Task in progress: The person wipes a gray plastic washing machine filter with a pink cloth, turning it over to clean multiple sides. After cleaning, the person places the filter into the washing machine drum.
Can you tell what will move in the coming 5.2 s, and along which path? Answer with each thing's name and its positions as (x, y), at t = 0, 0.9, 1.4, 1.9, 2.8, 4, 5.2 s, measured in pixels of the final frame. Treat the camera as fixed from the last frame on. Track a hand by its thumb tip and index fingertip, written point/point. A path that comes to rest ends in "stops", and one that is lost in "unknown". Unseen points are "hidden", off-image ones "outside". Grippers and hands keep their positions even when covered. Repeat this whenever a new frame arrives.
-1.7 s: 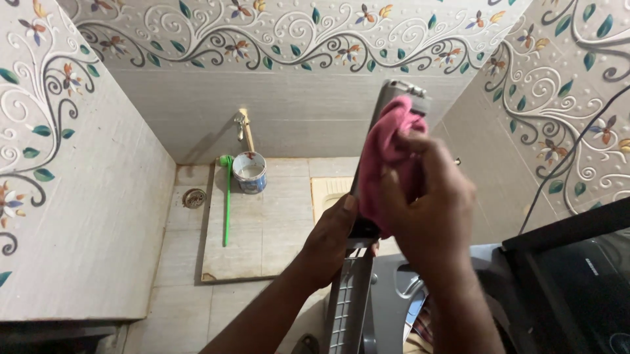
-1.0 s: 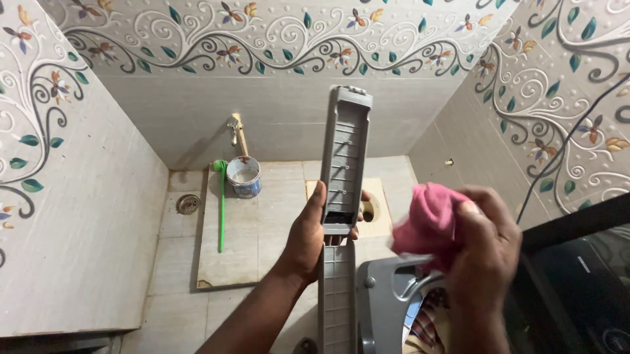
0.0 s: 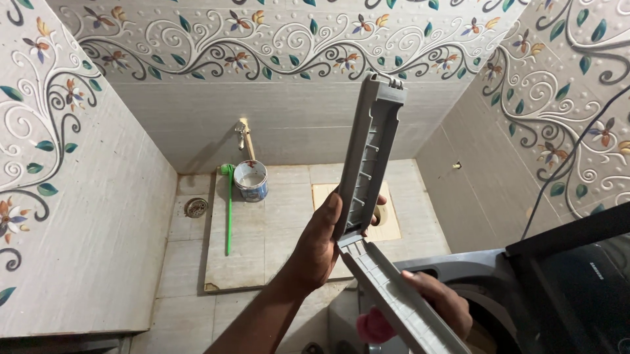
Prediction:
gray plastic washing machine filter: (356, 221) (381, 240) (373, 238) (381, 242) (399, 229) (376, 238) (372, 249)
pink cloth: (375, 325) (395, 278) (394, 277) (392, 279) (386, 284) (364, 235) (362, 246)
left hand: (332, 194)/(377, 196) (378, 211)/(346, 186) (359, 196)/(332, 188) (371, 205)/(358, 190) (372, 245)/(382, 244) (343, 252)/(323, 188) (340, 259)/(335, 195)
right hand: (426, 303)/(409, 276) (438, 234)/(411, 226) (436, 235)/(415, 229) (430, 234)/(405, 231) (400, 239)/(396, 231) (346, 257)/(343, 230) (336, 265)/(341, 243)

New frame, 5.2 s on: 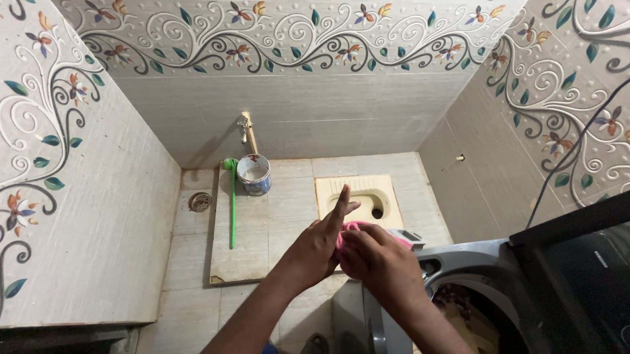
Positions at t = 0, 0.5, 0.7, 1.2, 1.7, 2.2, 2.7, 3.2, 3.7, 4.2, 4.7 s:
gray plastic washing machine filter: (379, 239) (358, 228) (374, 232) (365, 238) (343, 233) (337, 226) (333, 219) (336, 218) (336, 209) (340, 212) (332, 219)
pink cloth: (369, 236) (384, 222) (379, 234) (361, 234) (355, 250) (355, 227) (351, 225) (354, 222) (355, 224) (355, 238) (348, 225)
left hand: (346, 249)/(341, 184) (332, 249)/(335, 188) (344, 245)/(339, 194) (335, 246)/(350, 195) (340, 248)/(345, 226) (334, 232)/(336, 220) (328, 223)/(334, 213) (327, 221)/(336, 211) (328, 217)/(328, 202) (326, 237)/(341, 214) (306, 192)/(337, 194)
right hand: (343, 254)/(348, 233) (372, 243)/(374, 220) (340, 252)/(344, 231) (341, 259)/(338, 228) (355, 257)/(357, 224) (349, 243)/(356, 217) (362, 228)/(360, 209) (344, 233)/(355, 206) (368, 215)/(363, 200) (358, 225)/(354, 202) (350, 223)/(346, 217)

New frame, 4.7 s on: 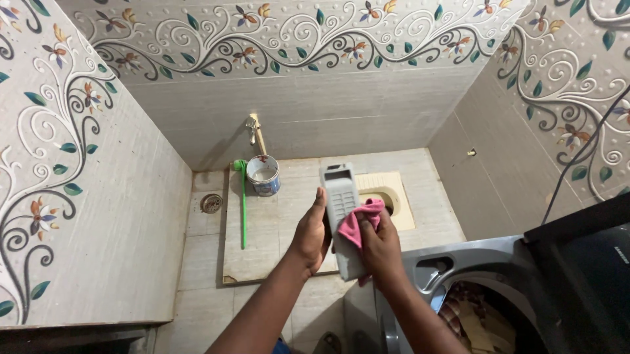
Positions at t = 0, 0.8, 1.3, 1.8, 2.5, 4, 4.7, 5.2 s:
gray plastic washing machine filter: (344, 216) (353, 246) (311, 203) (335, 227) (308, 192) (317, 191) (349, 216) (353, 217)
pink cloth: (360, 222) (360, 188) (317, 237) (339, 215) (320, 229) (329, 205) (349, 204) (361, 182)
left hand: (317, 190)/(348, 191) (335, 201)/(372, 195) (288, 179)/(311, 171) (316, 209)/(318, 183) (296, 182)/(290, 160) (306, 177)/(290, 148) (310, 192)/(352, 187) (353, 214)/(353, 193)
right hand: (361, 220)/(358, 214) (342, 194)/(368, 153) (315, 269)/(311, 238) (344, 216)/(347, 201) (323, 231)/(324, 197) (334, 201)/(333, 190) (343, 204)/(366, 170) (372, 177)/(367, 169)

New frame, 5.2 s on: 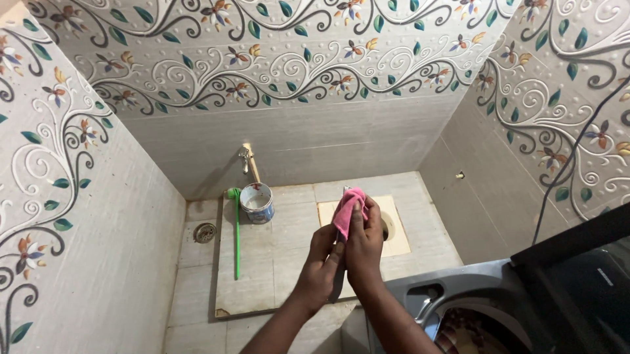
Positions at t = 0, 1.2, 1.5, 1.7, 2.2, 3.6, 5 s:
gray plastic washing machine filter: (341, 246) (306, 213) (312, 214) (317, 210) (323, 206) (335, 234) (343, 230)
pink cloth: (348, 210) (311, 242) (318, 235) (326, 228) (321, 222) (357, 213) (369, 267)
left hand: (340, 243)/(340, 222) (266, 223)/(302, 203) (286, 224)/(311, 197) (309, 231)/(311, 194) (320, 238)/(325, 220) (328, 230)/(334, 222) (343, 229)/(331, 205)
right hand: (357, 206)/(352, 197) (308, 265)/(320, 219) (315, 249)/(326, 210) (316, 236)/(330, 202) (313, 230)/(345, 194) (361, 208)/(350, 195) (370, 282)/(365, 262)

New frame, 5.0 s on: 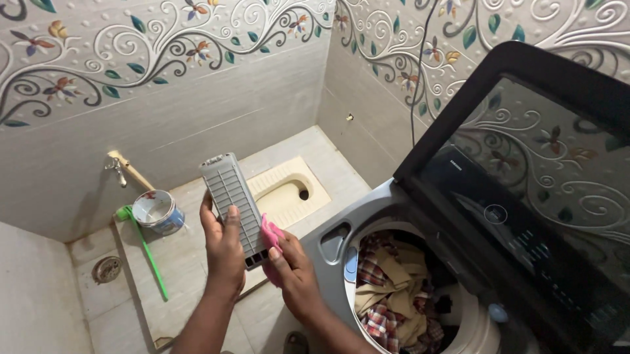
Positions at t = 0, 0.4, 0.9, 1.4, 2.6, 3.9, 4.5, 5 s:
gray plastic washing machine filter: (234, 210) (284, 250) (227, 231) (238, 233) (229, 224) (195, 219) (215, 225) (253, 227)
pink cloth: (271, 236) (302, 206) (250, 236) (253, 223) (251, 221) (224, 241) (247, 242) (263, 215)
left hand: (231, 210)/(216, 190) (294, 253)/(267, 218) (234, 233)/(204, 206) (242, 230)/(216, 208) (228, 222)/(204, 202) (150, 224)/(199, 197) (182, 219)/(222, 204) (239, 222)/(258, 209)
right hand: (273, 251)/(267, 233) (301, 225)/(301, 204) (251, 263)/(249, 233) (256, 244)/(252, 220) (253, 240)/(247, 216) (222, 284)/(214, 264) (245, 260)/(233, 259) (258, 227)/(256, 203)

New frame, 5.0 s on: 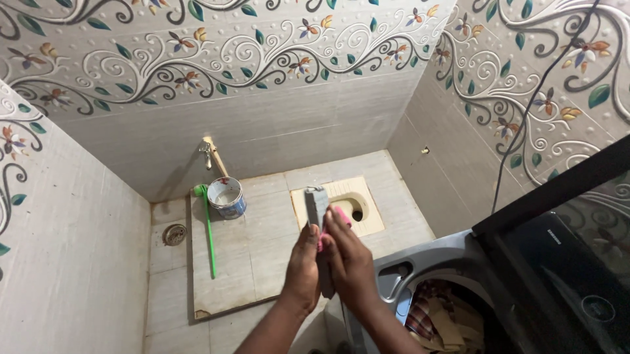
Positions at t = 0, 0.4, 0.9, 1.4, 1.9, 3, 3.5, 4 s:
gray plastic washing machine filter: (321, 236) (325, 237) (330, 250) (308, 211) (345, 242) (335, 240) (318, 214) (329, 209)
pink cloth: (333, 226) (344, 215) (342, 214) (323, 241) (366, 237) (337, 244) (340, 237) (344, 240)
left hand: (311, 228)/(328, 219) (315, 219)/(334, 217) (322, 227)/(346, 229) (288, 203)/(311, 202) (343, 222)/(343, 205) (326, 215)/(351, 217) (294, 194)/(324, 190) (313, 185)/(343, 186)
right hand: (326, 237)/(328, 214) (328, 232)/(333, 204) (333, 232)/(331, 206) (319, 265)/(312, 239) (371, 233)/(377, 192) (330, 230)/(345, 190) (338, 290)/(324, 257) (333, 274)/(345, 227)

